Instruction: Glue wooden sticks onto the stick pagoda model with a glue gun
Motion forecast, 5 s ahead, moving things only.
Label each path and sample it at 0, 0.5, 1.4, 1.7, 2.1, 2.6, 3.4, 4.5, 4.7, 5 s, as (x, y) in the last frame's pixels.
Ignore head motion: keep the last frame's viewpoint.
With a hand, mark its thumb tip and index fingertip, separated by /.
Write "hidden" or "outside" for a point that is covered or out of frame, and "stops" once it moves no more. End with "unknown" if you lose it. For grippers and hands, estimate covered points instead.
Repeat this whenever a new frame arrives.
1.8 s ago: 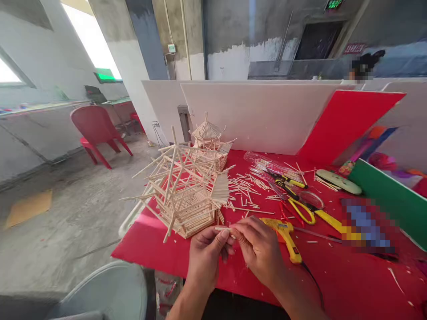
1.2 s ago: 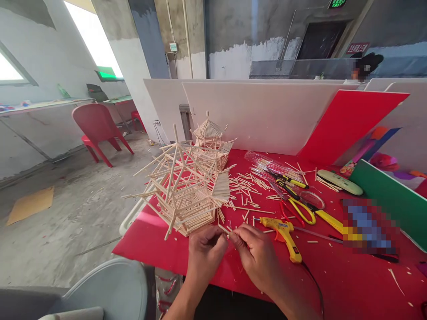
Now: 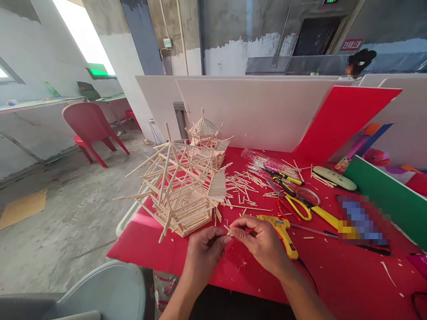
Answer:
short wooden stick: (228, 230) (241, 234) (286, 233) (280, 227) (281, 225) (287, 234) (280, 233) (275, 231) (276, 233) (242, 219)
left hand: (231, 235)/(229, 244) (245, 237)/(244, 245) (286, 220)/(286, 227) (282, 220)/(282, 229) (281, 222)/(279, 237) (280, 231)/(277, 243) (277, 227)/(278, 240) (271, 224)/(267, 239) (268, 233)/(265, 247) (239, 222)/(242, 235)
right hand: (232, 230)/(230, 234) (243, 234)/(242, 239) (327, 253)/(322, 247) (281, 228)/(279, 232) (288, 230)/(286, 232) (320, 227)/(316, 236) (284, 235)/(279, 240) (280, 235)/(278, 237) (286, 232)/(284, 233) (276, 236)/(277, 246)

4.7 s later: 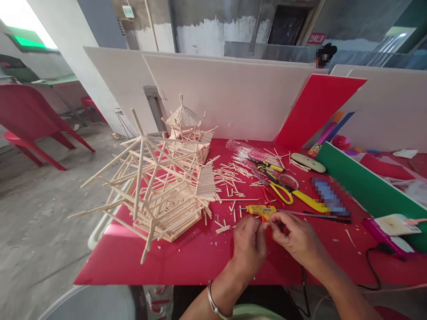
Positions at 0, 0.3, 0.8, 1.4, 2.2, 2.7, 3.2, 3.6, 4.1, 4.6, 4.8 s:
yellow hot glue gun: (267, 212) (267, 212) (267, 212) (267, 215) (273, 200) (265, 196) (272, 194) (286, 221) stops
short wooden stick: (267, 224) (235, 216) (227, 232) (216, 224) (198, 218) (204, 211) (204, 212) (205, 233) (193, 243) (197, 230) (198, 237)
short wooden stick: hidden hidden hidden hidden hidden hidden hidden hidden hidden (211, 217) (213, 226)
left hand: (260, 226)/(259, 240) (232, 220)/(235, 232) (234, 234)/(234, 239) (224, 232)/(215, 219) (205, 218)/(200, 224) (200, 212)/(200, 218) (199, 214)/(201, 221) (211, 236)/(205, 247) (198, 246)/(196, 252) (199, 230)/(200, 237) (200, 235)/(202, 239)
right hand: (275, 221)/(273, 222) (267, 227)/(268, 236) (229, 231)/(229, 235) (272, 223)/(277, 224) (265, 218)/(268, 215) (259, 214)/(264, 214) (268, 209)/(266, 204) (287, 231)/(288, 234) (209, 225)/(209, 224) (218, 225)/(215, 225) (214, 231)/(213, 231)

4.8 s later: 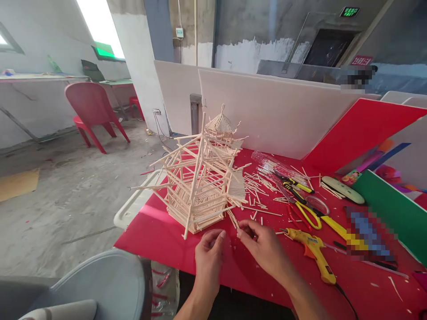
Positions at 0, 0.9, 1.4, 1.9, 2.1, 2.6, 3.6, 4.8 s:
short wooden stick: (223, 231) (218, 214) (216, 216) (219, 213) (218, 214) (218, 214) (212, 213) (235, 252)
short wooden stick: (237, 226) (222, 217) (220, 219) (248, 207) hidden hidden hidden hidden
short wooden stick: hidden hidden hidden hidden hidden hidden (214, 205) (245, 233)
left hand: (228, 230)/(226, 235) (219, 211)/(216, 229) (220, 206)/(213, 221) (221, 205)/(214, 209) (221, 205)/(214, 211) (221, 205)/(215, 218) (216, 214)/(216, 210) (240, 257)/(242, 258)
right hand: (239, 230)/(236, 230) (226, 221)/(221, 226) (222, 221)/(218, 225) (252, 211)/(249, 215) (245, 199)/(245, 199) unknown

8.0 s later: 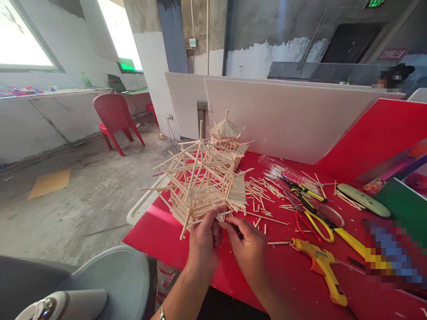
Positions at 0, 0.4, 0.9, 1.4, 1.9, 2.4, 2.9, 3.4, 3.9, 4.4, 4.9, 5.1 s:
short wooden stick: (221, 217) (221, 217) (221, 217) (221, 218) (221, 217) (220, 219) (221, 217) (220, 217) (220, 218) (217, 212) (223, 222) (226, 225)
short wooden stick: (228, 216) (227, 219) (227, 219) (228, 220) (227, 216) (224, 225) (224, 221) (224, 220) (224, 220) (225, 213) (246, 221) (243, 219)
left hand: (218, 206)/(223, 210) (218, 207)/(223, 211) (218, 206)/(223, 210) (217, 206)/(223, 210) (218, 208)/(223, 210) (219, 207)/(222, 212) (219, 207)/(222, 213) (219, 208)/(222, 212) (219, 208)/(220, 214) (216, 208)/(218, 223) (233, 242)/(234, 239) (233, 235)/(236, 234)
right hand: (227, 223)/(225, 221) (227, 225)/(225, 224) (230, 236)/(230, 234) (226, 225)/(225, 223) (226, 223)/(223, 221) (225, 228)/(224, 227) (225, 225)/(222, 222) (225, 223)/(220, 222) (224, 225)/(220, 222) (222, 218)/(217, 232) (251, 225)/(252, 234) (249, 221)/(251, 230)

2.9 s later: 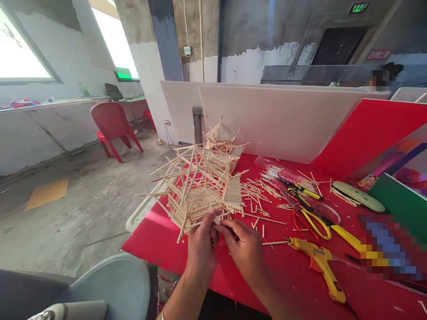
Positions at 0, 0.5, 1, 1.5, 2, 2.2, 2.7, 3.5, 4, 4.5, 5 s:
short wooden stick: (218, 220) (217, 220) (217, 220) (214, 215) (220, 224) (223, 228) (229, 236) (224, 239) (223, 245) stops
short wooden stick: (221, 223) (221, 223) (221, 223) (221, 215) (244, 222) (241, 221) hidden hidden hidden hidden hidden
left hand: (215, 210)/(218, 216) (215, 211)/(218, 215) (215, 210)/(217, 216) (212, 211)/(215, 225) (231, 244)/(233, 241) (231, 237)/(234, 236) (228, 226)/(228, 234) (225, 242)/(228, 241) (221, 248)/(228, 247) (221, 251)/(226, 254) (223, 249)/(227, 254)
right hand: (222, 227)/(219, 224) (222, 225)/(217, 225) (221, 228)/(217, 225) (218, 220)/(214, 234) (249, 226)/(250, 236) (247, 222)/(249, 232) (235, 234)/(236, 241) (234, 233)/(228, 231) (229, 248)/(219, 239) (225, 249)/(220, 244) (239, 222)/(236, 222)

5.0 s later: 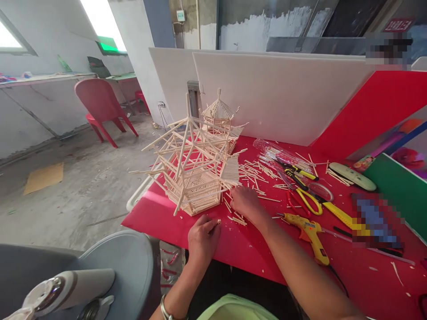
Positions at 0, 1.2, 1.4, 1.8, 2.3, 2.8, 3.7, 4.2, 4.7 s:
short wooden stick: (219, 221) (219, 222) (219, 222) (218, 221) (212, 210) (220, 193) (219, 189) stops
left hand: (218, 224)/(221, 228) (218, 224)/(222, 228) (218, 224)/(221, 230) (216, 224)/(221, 231) (216, 214)/(217, 222) (219, 194)/(218, 200) (220, 191)/(217, 192) stops
right hand: (234, 201)/(231, 201) (220, 222)/(216, 221) (220, 222)/(216, 221) (219, 221)/(215, 221) (229, 200)/(230, 203) (234, 209)/(230, 209) (234, 212)/(229, 213) (238, 213)/(232, 214) (247, 214)/(241, 215)

